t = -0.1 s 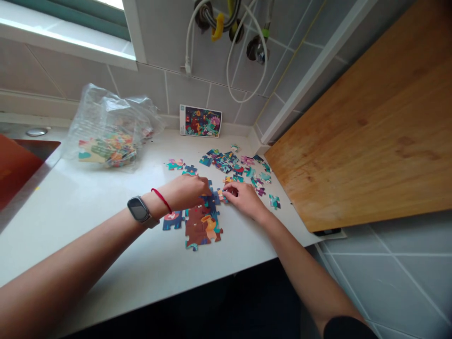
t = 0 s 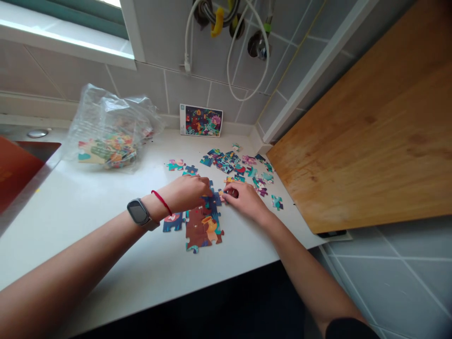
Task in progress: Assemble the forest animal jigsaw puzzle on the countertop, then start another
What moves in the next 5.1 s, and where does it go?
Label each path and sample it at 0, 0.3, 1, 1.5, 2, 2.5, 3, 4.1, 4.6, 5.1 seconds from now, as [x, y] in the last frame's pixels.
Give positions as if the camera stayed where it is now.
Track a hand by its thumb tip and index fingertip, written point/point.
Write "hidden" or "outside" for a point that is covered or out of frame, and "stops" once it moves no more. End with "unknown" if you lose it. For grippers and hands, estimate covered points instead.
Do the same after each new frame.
dark blue puzzle piece: [244, 195] [244, 195] [244, 195] [244, 195] [244, 195] [244, 195] [244, 195] [243, 194] [240, 185] [220, 182]
left hand: [201, 200]/[209, 201] [202, 199]/[210, 199] [216, 194]/[213, 196] [232, 229]/[240, 216] [230, 238]/[234, 209] [235, 250]/[237, 212] [254, 258]/[257, 233] [200, 251]/[217, 215] [201, 253]/[214, 220] [204, 251]/[215, 219]
right hand: [223, 195]/[223, 194] [223, 192]/[223, 191] [239, 173]/[236, 179] [225, 211]/[214, 192] [217, 208]/[211, 201] [210, 222]/[199, 211] [257, 198]/[225, 193] [241, 199]/[244, 185] [241, 181]/[239, 172] [217, 178]/[215, 177]

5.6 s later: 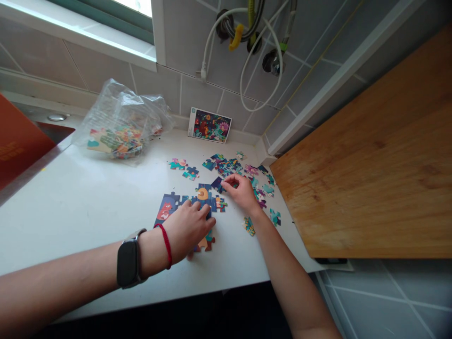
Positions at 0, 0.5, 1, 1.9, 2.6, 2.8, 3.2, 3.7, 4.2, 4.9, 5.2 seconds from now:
dark blue puzzle piece: [218, 184] [218, 183] [217, 184] [220, 192] [216, 191] [217, 190] [231, 188] [224, 214] [227, 215] [244, 212] [244, 214]
right hand: [221, 182]/[223, 183] [220, 185]/[215, 177] [223, 183]/[214, 177] [222, 188]/[224, 185] [219, 186]/[222, 188] [219, 185]/[221, 186] [231, 182]/[230, 181] [223, 212]/[228, 207] [228, 215]/[231, 210] [245, 207]/[242, 203] [239, 189]/[240, 184]

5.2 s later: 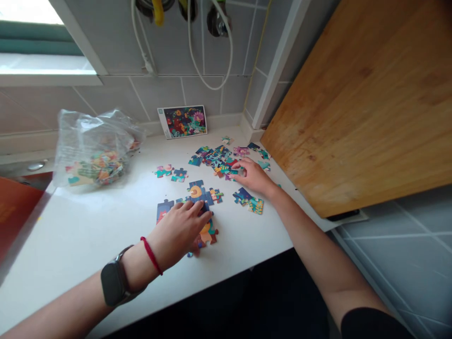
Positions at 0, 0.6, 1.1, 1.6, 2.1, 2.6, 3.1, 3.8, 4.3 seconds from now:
yellow and teal puzzle piece: [222, 171] [223, 172] [224, 173] [225, 175] [228, 173] [224, 220] [211, 249] [208, 258] [208, 259]
left hand: [195, 254]/[208, 219] [195, 234]/[209, 211] [194, 234]/[209, 211] [205, 220]/[209, 206] [193, 194]/[197, 187] [201, 206]/[206, 201] [201, 212]/[206, 208] stops
right hand: [232, 175]/[231, 170] [224, 182]/[220, 179] [227, 177]/[223, 179] [226, 178]/[218, 170] [226, 176]/[223, 164] [225, 221]/[223, 208] [213, 247]/[211, 242] [210, 255]/[206, 253] [209, 256]/[208, 256]

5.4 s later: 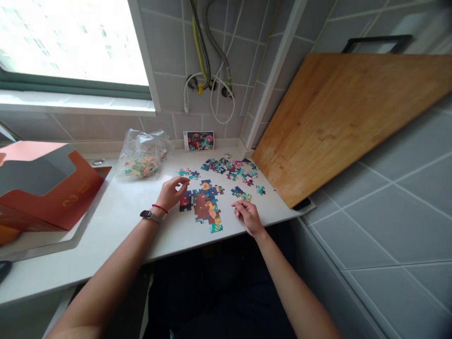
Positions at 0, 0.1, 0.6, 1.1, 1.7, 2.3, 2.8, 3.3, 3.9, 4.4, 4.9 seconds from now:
left hand: [188, 183]/[190, 184] [184, 188]/[186, 189] [188, 205]/[188, 195] [190, 208]/[189, 195] [190, 208]/[190, 196] [192, 209]/[193, 204] [193, 209]/[195, 203] [189, 202]/[192, 198] [181, 202]/[191, 198] [180, 198]/[188, 195] [182, 196]/[188, 190]
right hand: [235, 202]/[233, 207] [236, 202]/[233, 208] [238, 205]/[234, 209] [237, 205]/[233, 209] [234, 206]/[231, 211] [228, 210]/[226, 213] [216, 217]/[213, 215] [194, 215]/[191, 204] stops

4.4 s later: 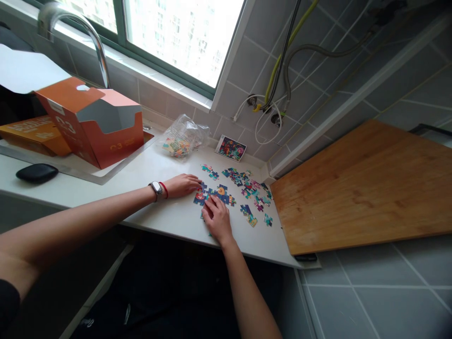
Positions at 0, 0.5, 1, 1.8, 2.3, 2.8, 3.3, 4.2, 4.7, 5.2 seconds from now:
left hand: [195, 188]/[202, 190] [198, 188]/[204, 186] [197, 193]/[204, 195] [196, 186]/[202, 181] [199, 190]/[202, 183] [199, 187]/[200, 182] [196, 183]/[195, 179] [187, 178]/[187, 178] [187, 179]/[188, 178] [187, 185]/[189, 184]
right hand: [203, 210]/[204, 201] [203, 210]/[203, 201] [203, 210]/[203, 201] [234, 202]/[228, 198] [206, 227]/[209, 210] [200, 207]/[206, 194] [202, 207]/[206, 196] [209, 203]/[211, 198] [211, 205]/[209, 204] [211, 206]/[210, 201]

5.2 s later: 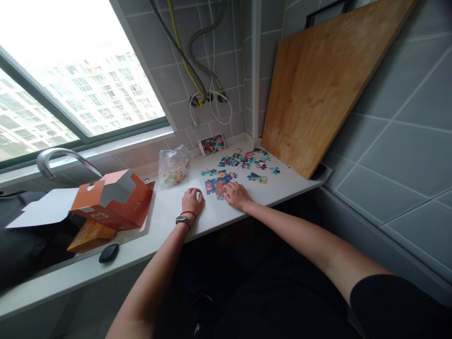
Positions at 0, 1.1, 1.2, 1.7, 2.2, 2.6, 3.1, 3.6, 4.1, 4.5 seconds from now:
red and blue puzzle piece: hidden [245, 158] [245, 158] [241, 164] [217, 196] [213, 198] stops
left hand: [200, 193]/[201, 192] [205, 194]/[206, 193] [204, 194]/[206, 193] [204, 194]/[205, 191] [206, 193]/[206, 191] [208, 195]/[208, 192] [214, 201]/[212, 192] stops
right hand: [225, 194]/[223, 191] [247, 165]/[242, 160] [246, 165]/[243, 160] [236, 164]/[237, 160] [215, 190]/[218, 190] [213, 194]/[219, 196] [215, 180]/[223, 187] [215, 183]/[222, 190] [214, 188]/[218, 194] [213, 192]/[221, 198]

